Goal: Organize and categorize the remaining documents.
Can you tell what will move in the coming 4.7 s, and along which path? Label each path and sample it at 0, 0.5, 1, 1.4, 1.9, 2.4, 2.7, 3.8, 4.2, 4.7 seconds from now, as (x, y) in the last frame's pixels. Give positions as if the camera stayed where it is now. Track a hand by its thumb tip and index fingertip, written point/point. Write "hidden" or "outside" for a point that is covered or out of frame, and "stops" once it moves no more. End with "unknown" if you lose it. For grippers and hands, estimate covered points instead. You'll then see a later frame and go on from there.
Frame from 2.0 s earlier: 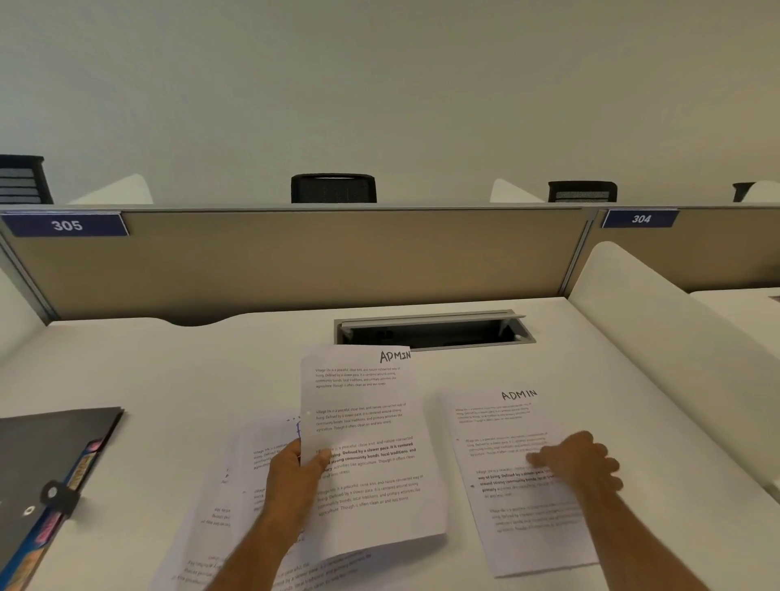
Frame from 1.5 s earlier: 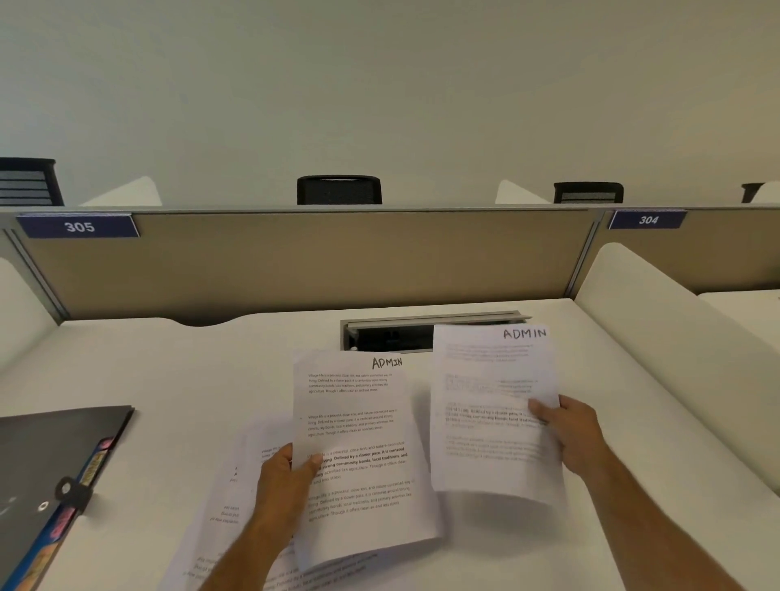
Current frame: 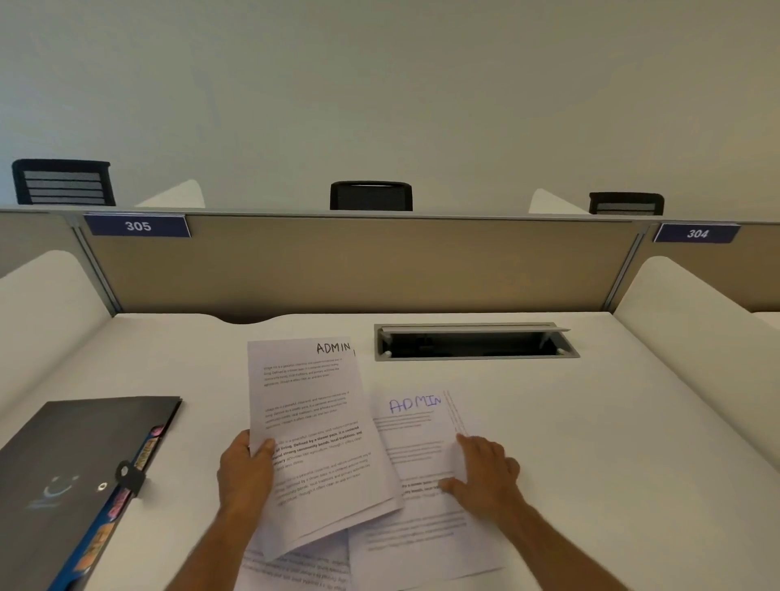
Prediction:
stack of printed ADMIN papers: (321, 446) (336, 449) (329, 448) (327, 450) (370, 443) (354, 454) (356, 452) (348, 435) (402, 443) (403, 437)
printed sheet with blue ADMIN heading: (417, 485) (426, 486) (428, 461) (452, 366) (379, 429) (356, 447) (357, 446) (351, 426) hidden hidden
printed sheet with black ADMIN heading: hidden hidden hidden (436, 471) (436, 471) (443, 436) (451, 437) (451, 415) (408, 449) (405, 439)
left hand: (269, 441)/(271, 433) (281, 442)/(283, 435) (275, 444)/(279, 436) (274, 444)/(279, 438) (311, 410)/(334, 427) (307, 433)/(311, 422) (308, 430)/(313, 421) (333, 416)/(339, 405) (335, 400)/(366, 413) (348, 411)/(348, 407)
right hand: (438, 478)/(462, 433) (422, 477)/(470, 453) (458, 443)/(461, 442) (490, 375)/(492, 374) (421, 433)/(417, 422) (449, 449)/(506, 441) (470, 463)/(496, 455) (496, 337)/(490, 335) (445, 365)/(449, 362) (432, 409)/(428, 396)

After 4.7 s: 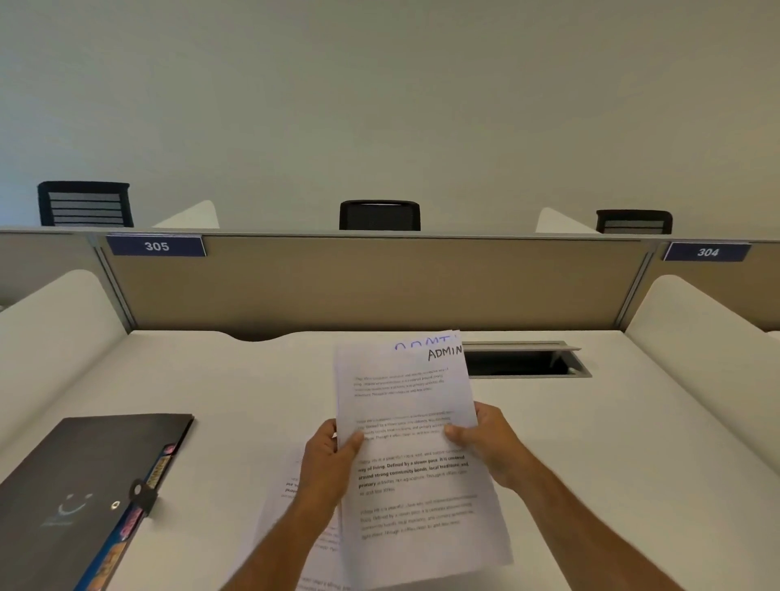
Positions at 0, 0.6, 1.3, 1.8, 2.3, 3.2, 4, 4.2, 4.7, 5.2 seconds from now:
stack of printed ADMIN papers: (414, 458) (497, 463) (500, 473) (480, 464) (409, 439) (419, 435) (415, 425) (416, 426) (398, 427) (343, 452)
printed sheet with black ADMIN heading: (417, 461) (497, 466) (502, 475) (484, 464) hidden hidden hidden hidden hidden hidden
ADMIN sheet with upside-down text: (307, 530) (324, 512) (336, 482) (402, 465) (410, 439) (422, 435) (416, 424) (416, 425) (397, 426) (337, 452)
left hand: (360, 432)/(359, 428) (299, 515)/(256, 484) (288, 460)/(287, 470) (342, 436)/(340, 452) (361, 435)/(356, 435) (377, 387)/(355, 374) (366, 425)/(355, 423) (367, 436)/(360, 423) (354, 437)/(350, 421) (300, 463)/(297, 441)
right hand: (444, 430)/(439, 416) (526, 451)/(523, 437) (531, 462)/(529, 449) (473, 447)/(464, 441) (451, 429)/(447, 412) (459, 409)/(499, 342) (455, 438)/(457, 404) (454, 445)/(449, 415) (436, 446)/(433, 423) (384, 430)/(415, 372)

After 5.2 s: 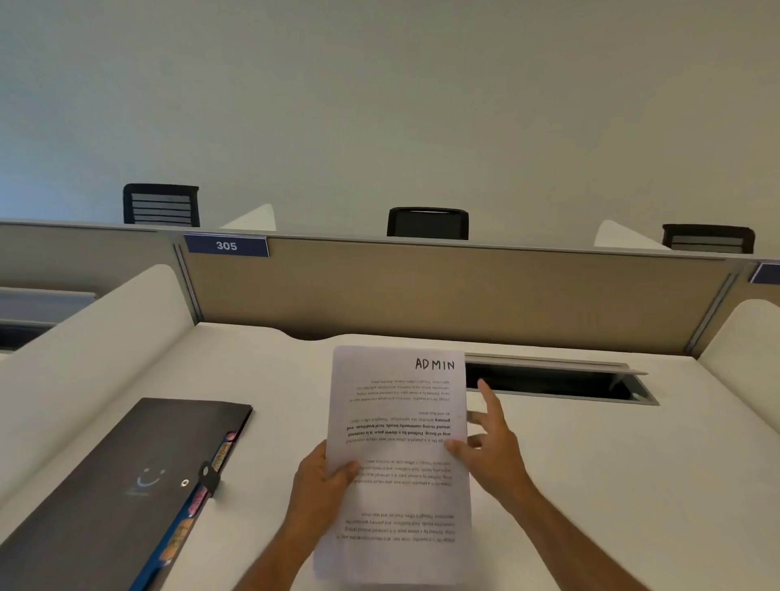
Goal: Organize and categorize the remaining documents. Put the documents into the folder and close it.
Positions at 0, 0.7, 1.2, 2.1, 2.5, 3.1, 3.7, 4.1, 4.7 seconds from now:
stack of printed ADMIN papers: (397, 458) (381, 442) (363, 449) (314, 478) (300, 483) (296, 484) (291, 486) (289, 481) (208, 478)
ADMIN sheet with upside-down text: (397, 458) (381, 442) (363, 449) (314, 478) (300, 483) (296, 484) (291, 486) (289, 481) (208, 478)
black folder with smiley logo: (128, 487) (128, 487) (128, 487) (106, 496) (94, 503) (92, 505) (91, 506) (90, 506) (71, 508)
left hand: (355, 464)/(353, 442) (337, 459)/(340, 439) (321, 457)/(313, 436) (190, 492)/(168, 461) (189, 481)/(169, 444) (159, 493)/(162, 434) (183, 522)/(161, 449) (146, 495)/(161, 444) (128, 469)/(154, 450)
right hand: (439, 440)/(472, 385) (425, 398)/(449, 345) (399, 455)/(394, 442) (349, 477)/(347, 464) (337, 480)/(334, 466) (335, 483)/(330, 468) (329, 485)/(326, 469) (328, 481)/(325, 465) (260, 469)/(250, 459)

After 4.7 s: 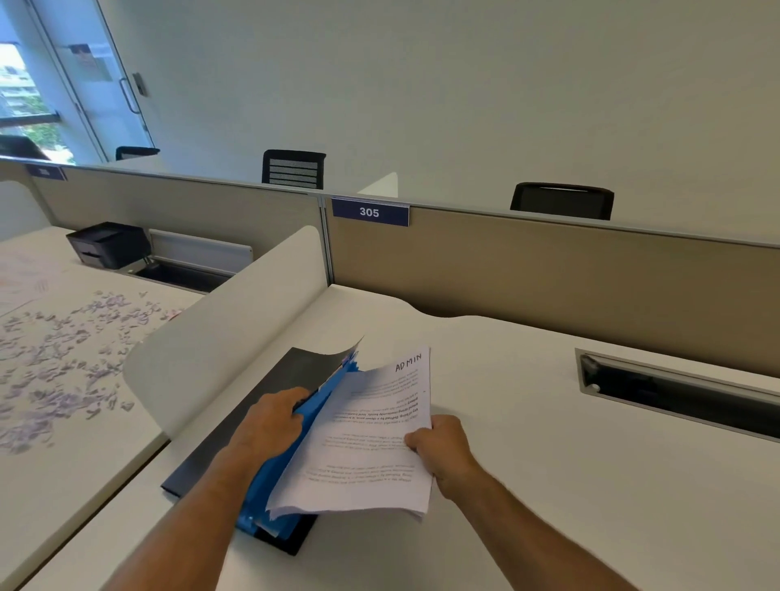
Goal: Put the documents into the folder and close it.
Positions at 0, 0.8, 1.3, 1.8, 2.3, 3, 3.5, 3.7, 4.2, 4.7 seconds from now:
stack of printed ADMIN papers: (363, 439) (333, 440) hidden hidden hidden hidden hidden hidden hidden hidden
ADMIN sheet with upside-down text: (363, 439) (333, 440) hidden hidden hidden hidden hidden hidden hidden hidden
black folder with smiley logo: (266, 441) (282, 436) (284, 433) (286, 434) (294, 437) (380, 451) (518, 490) (572, 511) (657, 549) (675, 552)
left hand: (297, 413)/(315, 401) (323, 422)/(319, 422) (330, 416)/(330, 411) (331, 421)/(333, 412) (298, 430)/(263, 396) (352, 460)/(320, 423) (487, 494)/(443, 446) (536, 516)/(487, 462) (624, 551)/(559, 493) (635, 551)/(576, 469)
right hand: (411, 442)/(400, 429) (337, 436)/(332, 434) (318, 429)/(316, 430) (334, 442)/(353, 435) (372, 445)/(370, 450) (466, 444)/(461, 450) (616, 490)/(610, 501) (676, 515)/(667, 525) (774, 551)/(767, 566) (746, 570)/(755, 541)

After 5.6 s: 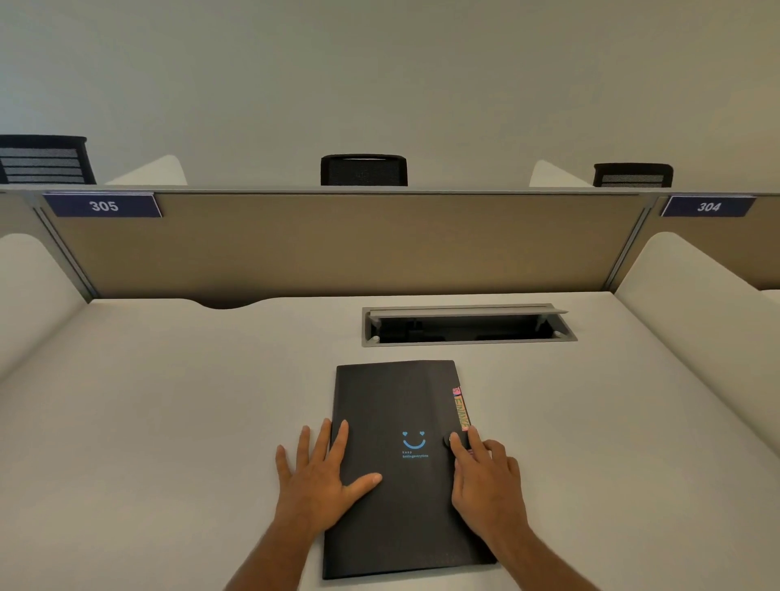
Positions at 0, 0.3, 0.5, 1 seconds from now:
right hand: (453, 464)/(454, 431) (449, 467)/(452, 432) (447, 468)/(452, 432) (429, 447)/(443, 410)

